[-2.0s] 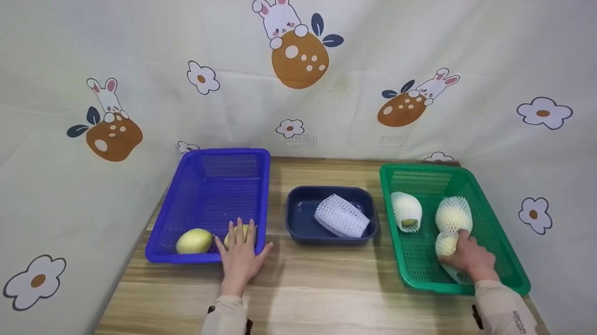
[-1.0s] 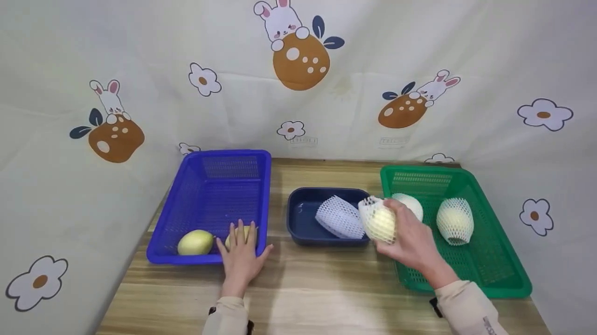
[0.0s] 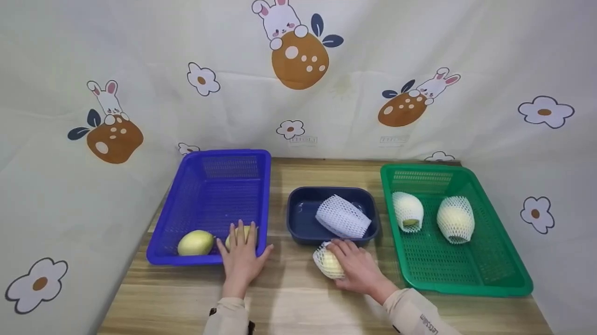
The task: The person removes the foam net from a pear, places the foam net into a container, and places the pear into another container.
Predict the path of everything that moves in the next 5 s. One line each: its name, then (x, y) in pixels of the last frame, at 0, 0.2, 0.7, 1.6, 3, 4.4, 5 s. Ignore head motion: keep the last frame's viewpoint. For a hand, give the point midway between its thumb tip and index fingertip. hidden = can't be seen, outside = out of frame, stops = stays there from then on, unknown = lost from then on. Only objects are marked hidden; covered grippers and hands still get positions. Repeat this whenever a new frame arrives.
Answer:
white foam net: (329, 261) (330, 262) (330, 264) (335, 265) (341, 266) stops
left hand: (259, 237) (258, 237) (264, 234) (323, 269) (329, 269) (322, 262) (328, 270)
right hand: (329, 265) (329, 267) (329, 269) (336, 273) (341, 273) stops

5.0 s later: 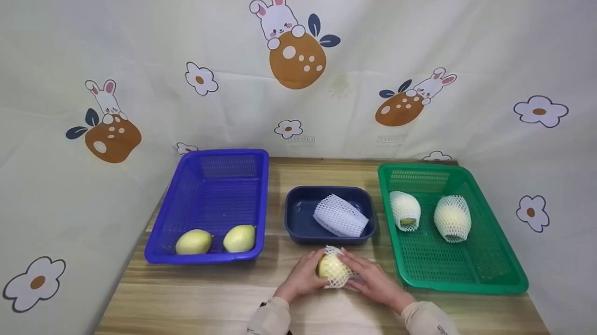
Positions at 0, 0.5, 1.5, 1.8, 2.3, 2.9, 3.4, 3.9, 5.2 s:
yellow pear: (332, 268) (329, 267) (310, 255) (293, 243) (239, 220) (216, 229) (214, 228) (212, 229) (217, 223)
white foam net: (338, 267) (340, 268) (345, 256) (339, 241) (342, 216) (341, 202) (338, 193) (331, 193) (330, 211)
left hand: (326, 269) (325, 269) (308, 254) (289, 242) (234, 221) (212, 228) (211, 228) (209, 229) (215, 222)
right hand: (339, 272) (343, 270) (352, 253) (352, 240) (353, 216) (350, 197) (347, 192) (337, 194) (324, 227)

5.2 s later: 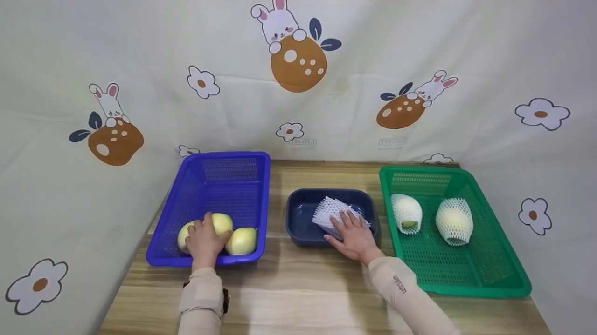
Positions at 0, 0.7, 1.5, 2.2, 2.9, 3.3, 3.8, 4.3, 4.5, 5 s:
left hand: (216, 225) (216, 227) (217, 227) (239, 210) (259, 231) stops

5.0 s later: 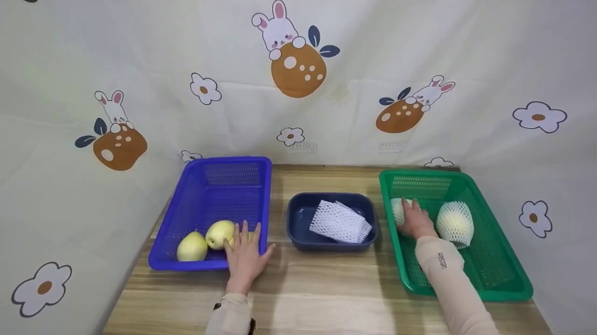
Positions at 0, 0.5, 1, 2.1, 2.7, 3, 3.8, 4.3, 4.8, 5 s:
yellow pear: (402, 215) (402, 215) (400, 215) (402, 193) (370, 192) (346, 216) (326, 268) stops
white foam net: (399, 213) (399, 213) (398, 213) (401, 191) (368, 190) (343, 214) (324, 267) stops
right hand: (398, 215) (397, 214) (397, 213) (399, 193) (371, 196) (347, 222) (325, 273) stops

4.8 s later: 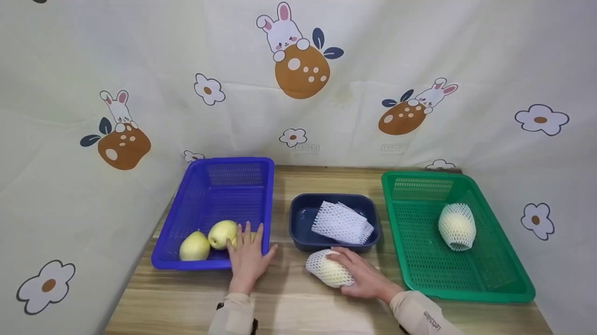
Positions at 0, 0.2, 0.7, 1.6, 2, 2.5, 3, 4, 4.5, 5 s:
yellow pear: (331, 268) (331, 268) (332, 269) (334, 273) (334, 274) (335, 275) stops
white foam net: (329, 268) (330, 268) (330, 269) (334, 274) (335, 275) (335, 276) (336, 276) stops
right hand: (331, 275) (331, 276) (332, 275) (335, 281) (333, 283) (335, 284) stops

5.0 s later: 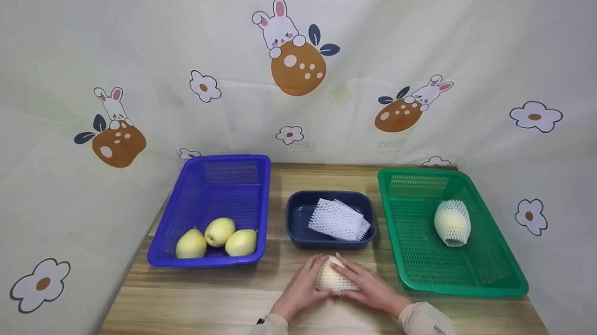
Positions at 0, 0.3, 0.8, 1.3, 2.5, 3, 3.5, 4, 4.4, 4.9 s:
yellow pear: (334, 274) (333, 276) (332, 276) (331, 277) (329, 278) (327, 278) (326, 277) (325, 277) (324, 277) (317, 272)
left hand: (327, 275) (328, 272) (326, 273) (313, 270) (320, 279) (320, 280) (319, 279) (318, 278) (319, 279) (313, 273)
right hand: (333, 282) (337, 284) (335, 284) (336, 284) (337, 283) (341, 277) stops

